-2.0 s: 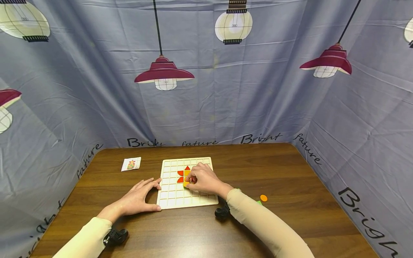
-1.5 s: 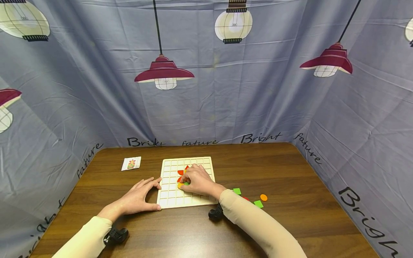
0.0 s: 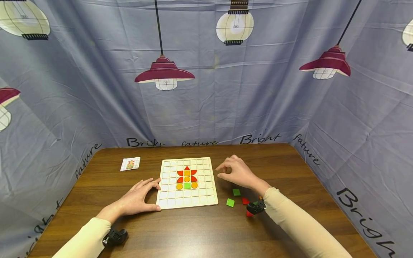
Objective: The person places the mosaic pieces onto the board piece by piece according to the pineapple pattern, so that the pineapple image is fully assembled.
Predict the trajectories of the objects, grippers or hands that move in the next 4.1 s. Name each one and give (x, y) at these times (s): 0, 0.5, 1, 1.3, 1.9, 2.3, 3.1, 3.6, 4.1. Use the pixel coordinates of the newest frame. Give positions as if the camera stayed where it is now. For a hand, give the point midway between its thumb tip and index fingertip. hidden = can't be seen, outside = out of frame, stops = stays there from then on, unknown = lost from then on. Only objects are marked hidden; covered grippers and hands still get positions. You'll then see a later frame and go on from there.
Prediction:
orange circle piece: (263, 198) (263, 198) (263, 198) (262, 198) (262, 198) (261, 197) (222, 184) (191, 193) (187, 193)
right hand: (221, 174) (251, 186) (265, 198) (267, 199) (267, 199) (267, 199) (227, 186) (195, 193) (191, 194)

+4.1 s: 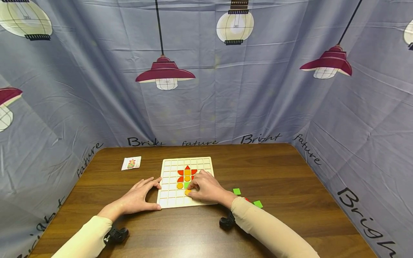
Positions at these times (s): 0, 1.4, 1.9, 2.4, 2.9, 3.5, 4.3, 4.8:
green square piece: (237, 191) (237, 191) (237, 191) (236, 191) (236, 191) (236, 191) (207, 186) (197, 192)
right hand: (192, 193) (229, 182) (242, 192) (242, 192) (243, 192) (243, 193) (215, 188) (204, 193)

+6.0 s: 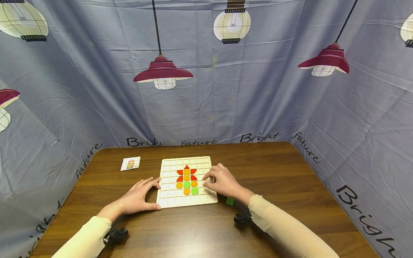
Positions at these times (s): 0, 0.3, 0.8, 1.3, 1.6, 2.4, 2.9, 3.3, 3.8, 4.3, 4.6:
right hand: (207, 184) (220, 180) (237, 198) (236, 203) stops

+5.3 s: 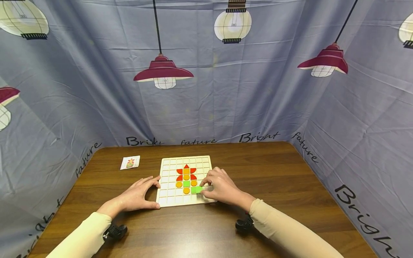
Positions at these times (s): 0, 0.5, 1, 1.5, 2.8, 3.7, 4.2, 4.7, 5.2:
green square piece: (199, 189) (181, 191) stops
red quarter-circle piece: hidden (244, 198) (244, 198) (244, 198) (244, 198) (244, 194) (244, 192) (245, 192) (239, 191)
right hand: (206, 190) (187, 192) (185, 192) (185, 192) (247, 193) (246, 195) (248, 194) (249, 194) (243, 194)

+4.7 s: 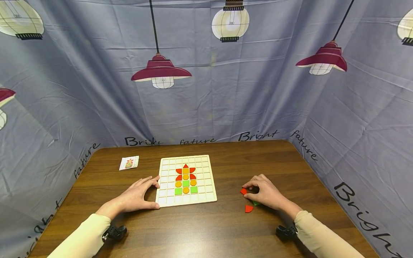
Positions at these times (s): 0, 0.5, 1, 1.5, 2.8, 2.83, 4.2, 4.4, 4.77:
red quarter-circle piece: (244, 191) (238, 190) (204, 198) (196, 197) stops
right hand: (248, 193) (242, 193) (209, 199) (200, 199) (211, 186) (213, 185) (261, 201) stops

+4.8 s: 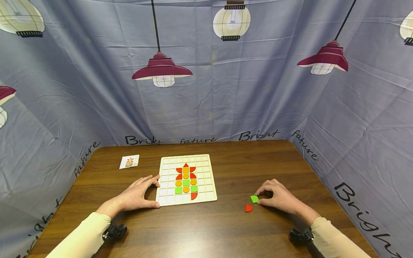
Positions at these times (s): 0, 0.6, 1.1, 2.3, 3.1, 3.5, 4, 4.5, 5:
green square piece: (254, 199) (254, 196) (254, 197) (253, 197) (250, 197) (250, 197) (237, 188) (195, 192) (187, 197)
right hand: (261, 200) (260, 198) (260, 198) (261, 199) (256, 198) (257, 199) (242, 190) (202, 193) (193, 199)

